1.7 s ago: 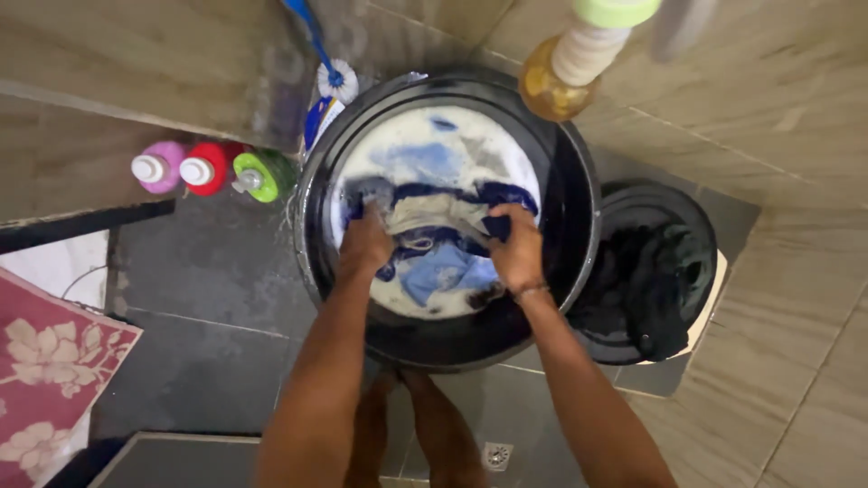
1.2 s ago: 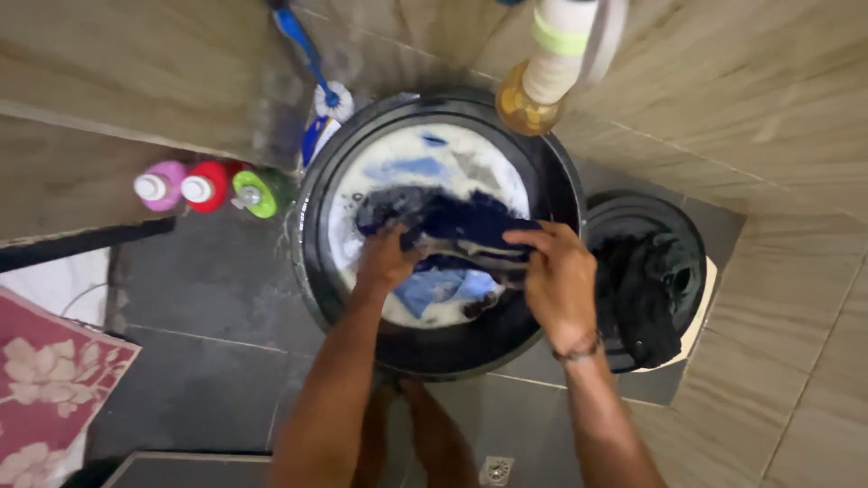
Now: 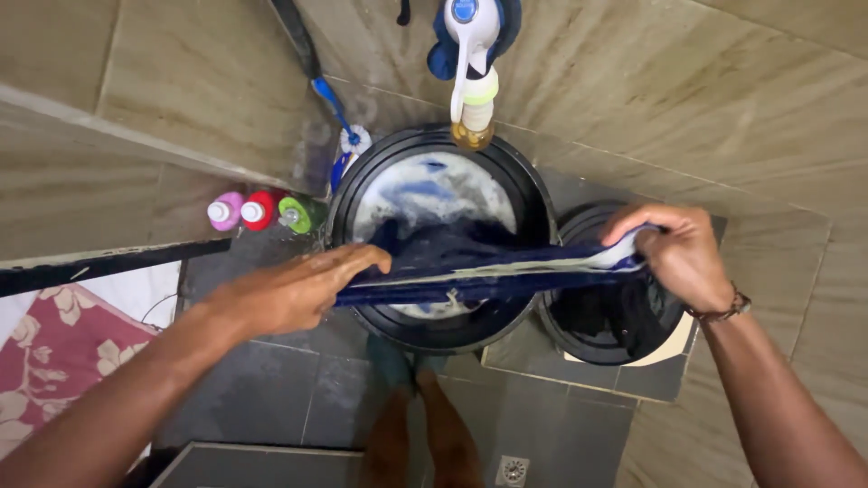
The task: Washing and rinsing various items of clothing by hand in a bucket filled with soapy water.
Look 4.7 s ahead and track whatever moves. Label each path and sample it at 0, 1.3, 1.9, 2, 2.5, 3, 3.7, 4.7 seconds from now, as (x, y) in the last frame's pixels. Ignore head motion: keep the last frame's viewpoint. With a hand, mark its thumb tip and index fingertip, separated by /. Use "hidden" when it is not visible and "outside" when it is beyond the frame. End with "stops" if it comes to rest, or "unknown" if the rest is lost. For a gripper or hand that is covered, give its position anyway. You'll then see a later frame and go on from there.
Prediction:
navy blue underwear with grey lining: (475, 268) (438, 242) (444, 248) (434, 259) (450, 240) (456, 271) (487, 232) (439, 236)
left hand: (329, 296)/(384, 265) (394, 271)/(401, 238) (406, 232)/(414, 230) (422, 228)/(431, 222) (434, 235)/(449, 242) (435, 237)/(450, 240) (493, 288)/(494, 273) (444, 225)/(451, 230)
right hand: (636, 250)/(602, 241) (493, 256)/(485, 232) (439, 259)/(453, 241) (431, 258)/(448, 244) (459, 222)/(481, 221) (458, 242)/(471, 235) (535, 183)/(491, 193) (473, 228)/(474, 236)

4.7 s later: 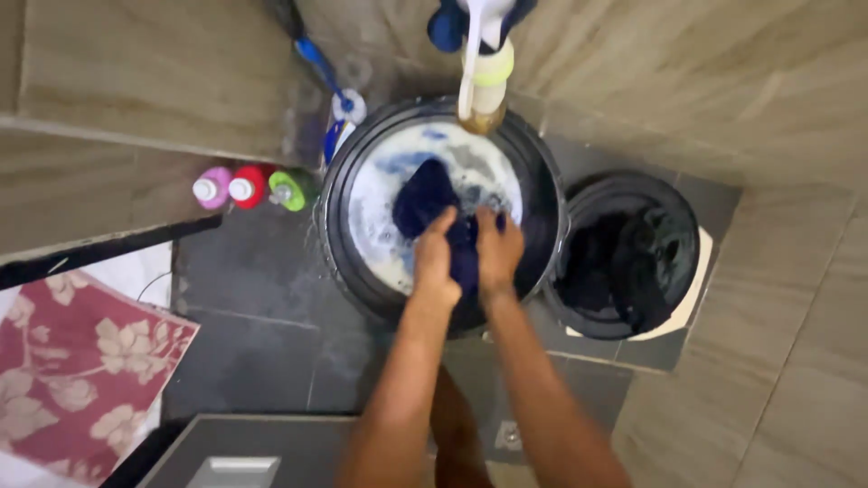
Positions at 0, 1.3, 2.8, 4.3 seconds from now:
navy blue underwear with grey lining: (441, 220) (472, 242) (444, 261) (473, 264)
left hand: (446, 207)/(454, 211) (465, 241)/(465, 254) (444, 242)/(454, 244) (433, 276)/(411, 265)
right hand: (478, 212)/(479, 220) (506, 202)/(461, 187) (462, 235)/(475, 242) (515, 305)/(472, 274)

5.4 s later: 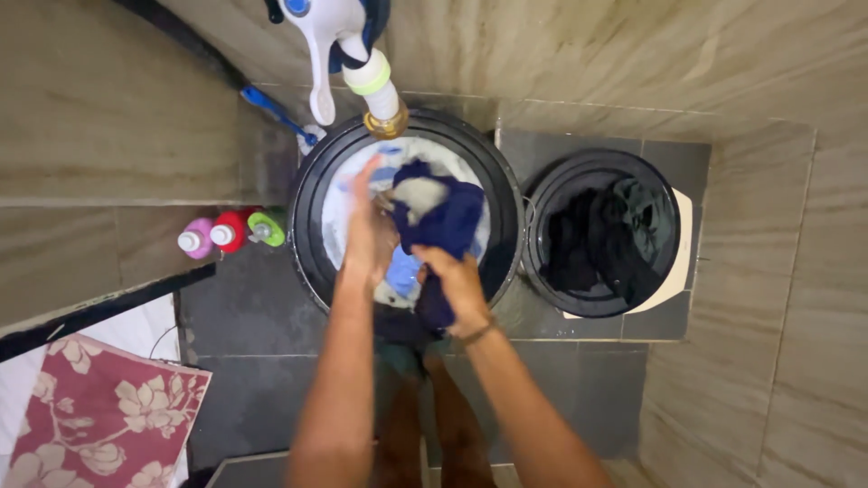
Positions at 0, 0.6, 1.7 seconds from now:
navy blue underwear with grey lining: (438, 230) (448, 255) (429, 252)
left hand: (376, 191)/(385, 165) (460, 218)/(448, 208) (381, 241)/(413, 235)
right hand: (424, 248)/(423, 261) (428, 273)/(430, 283) (428, 263)/(396, 258)

